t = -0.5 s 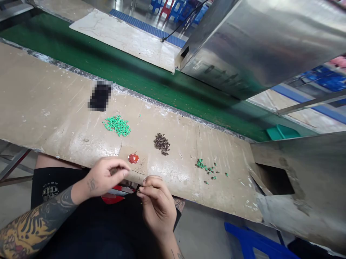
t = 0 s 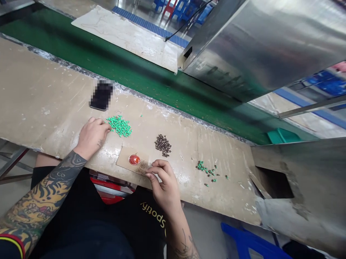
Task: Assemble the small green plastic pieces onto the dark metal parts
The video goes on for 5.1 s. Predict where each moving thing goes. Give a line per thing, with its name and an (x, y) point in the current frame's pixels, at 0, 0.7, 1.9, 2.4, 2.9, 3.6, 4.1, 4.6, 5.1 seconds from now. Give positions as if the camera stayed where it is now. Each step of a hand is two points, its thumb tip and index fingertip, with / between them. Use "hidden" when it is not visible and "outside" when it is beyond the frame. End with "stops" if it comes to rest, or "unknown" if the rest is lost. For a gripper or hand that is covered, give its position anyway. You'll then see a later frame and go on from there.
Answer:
small dark metal part: (145, 172) (139, 164) (144, 174) (134, 190) (135, 191) (134, 192) (129, 200) hidden hidden
small green plastic piece: hidden hidden (126, 170) (132, 186) (132, 190) (131, 191) (129, 199) hidden hidden
left hand: (109, 130)/(109, 131) (124, 158)/(125, 159) (124, 168)/(125, 169) (129, 182)/(134, 186) (127, 189)/(133, 196) (127, 191)/(129, 201) (121, 203)/(121, 216) (117, 148)/(117, 145) (109, 136)/(109, 134)
right hand: (151, 171)/(147, 174) (144, 161)/(140, 163) (147, 173)/(145, 175) (137, 190)/(137, 193) (137, 191)/(137, 194) (134, 192)/(134, 196) (129, 199)/(132, 206) (173, 169)/(172, 170) (160, 150)/(156, 149)

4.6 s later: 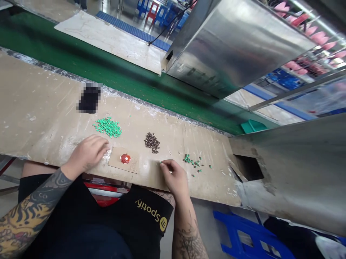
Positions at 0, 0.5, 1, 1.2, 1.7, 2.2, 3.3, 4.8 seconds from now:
small dark metal part: hidden hidden (148, 154) (140, 172) (130, 183) (129, 183) (127, 191) (138, 169)
left hand: (108, 149)/(108, 147) (100, 139)/(100, 136) (99, 138)/(99, 138) (108, 155)/(109, 156) (131, 183)/(128, 188) (129, 182)/(126, 187) (125, 189)/(121, 195) (111, 139)/(110, 139)
right hand: (163, 164)/(162, 166) (149, 148)/(146, 148) (149, 156)/(148, 155) (140, 171)/(140, 169) (134, 183)/(128, 185) (132, 184)/(129, 184) (132, 192)/(129, 198) (141, 168)/(139, 172)

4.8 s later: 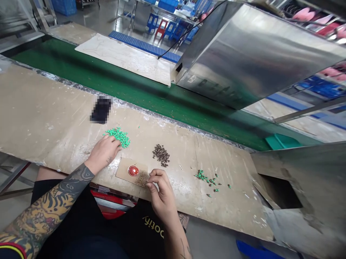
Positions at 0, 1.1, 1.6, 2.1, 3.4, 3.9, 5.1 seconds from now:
small dark metal part: (147, 182) (138, 176) (136, 174) (140, 176) (132, 206) (130, 208) hidden
small green plastic piece: hidden hidden (120, 172) (117, 177) (129, 204) (128, 206) hidden
left hand: (120, 148)/(119, 148) (116, 156)/(119, 157) (119, 171)/(122, 171) (116, 176)/(116, 178) (130, 202)/(129, 203) (130, 205)/(129, 206) (111, 159)/(109, 156)
right hand: (150, 181)/(148, 186) (143, 175)/(139, 176) (140, 174)/(135, 173) (144, 176)/(140, 177) (134, 206)/(132, 212) (133, 205)/(129, 213) (194, 180)/(192, 177)

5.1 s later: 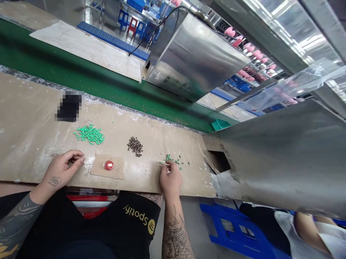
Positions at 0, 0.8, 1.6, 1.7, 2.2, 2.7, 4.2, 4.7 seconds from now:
small dark metal part: hidden (141, 158) (113, 195) (112, 195) (111, 195) (110, 200) (115, 192) (120, 177)
left hand: (84, 158)/(83, 156) (87, 165)/(87, 165) (110, 192)/(112, 198) (109, 192)/(110, 199) (108, 193)/(110, 197) (109, 197)/(107, 204) (97, 169)/(98, 171) (76, 141)/(78, 140)
right hand: (164, 165)/(163, 163) (143, 159)/(140, 158) (113, 196)/(115, 196) (112, 196)/(114, 196) (111, 196)/(110, 199) (111, 198)/(112, 205) (119, 190)/(117, 196) (123, 176)/(122, 178)

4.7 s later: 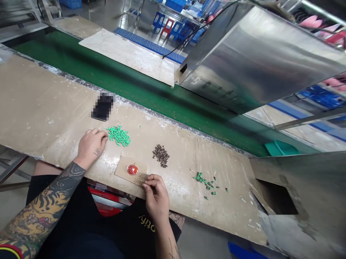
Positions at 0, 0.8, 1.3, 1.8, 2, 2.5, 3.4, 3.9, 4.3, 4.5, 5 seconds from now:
small dark metal part: (143, 183) (136, 174) (135, 173) (141, 176) (137, 180) (137, 192) (131, 208) (130, 211) (128, 215) hidden hidden
small green plastic piece: hidden hidden hidden hidden hidden (121, 183) (129, 204) (129, 209) (128, 214) (135, 209) (151, 197)
left hand: (105, 138)/(107, 137) (106, 137)/(108, 136) (105, 135)/(106, 136) (106, 136)/(109, 135) (105, 136)/(109, 134) (120, 185)/(121, 184) (127, 202)/(129, 207) (127, 204)/(129, 210) (125, 209)/(126, 216) (123, 210)/(126, 219) (121, 209)/(125, 222)
right hand: (146, 183)/(145, 184) (140, 174)/(137, 176) (137, 173)/(136, 175) (143, 175)/(142, 178) (140, 180)/(139, 182) (139, 191)/(140, 194) (132, 210)/(132, 213) (130, 211)/(131, 214) (128, 213)/(129, 222) (127, 213)/(129, 223) (124, 213)/(127, 224)

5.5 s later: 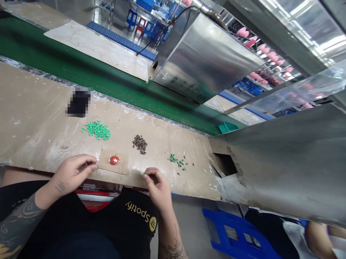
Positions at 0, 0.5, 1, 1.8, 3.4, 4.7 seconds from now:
small dark metal part: hidden hidden (146, 153) (122, 191) (118, 190) (135, 166)
left hand: (96, 165)/(96, 164) (91, 147)/(91, 146) (91, 147)/(92, 145) (120, 188)/(122, 191) (117, 190)/(117, 195) (99, 142)/(100, 145)
right hand: (145, 173)/(145, 175) (150, 155)/(147, 153) (148, 154)/(146, 154) (123, 195)/(125, 193) (112, 194)/(113, 191) (137, 167)/(136, 169)

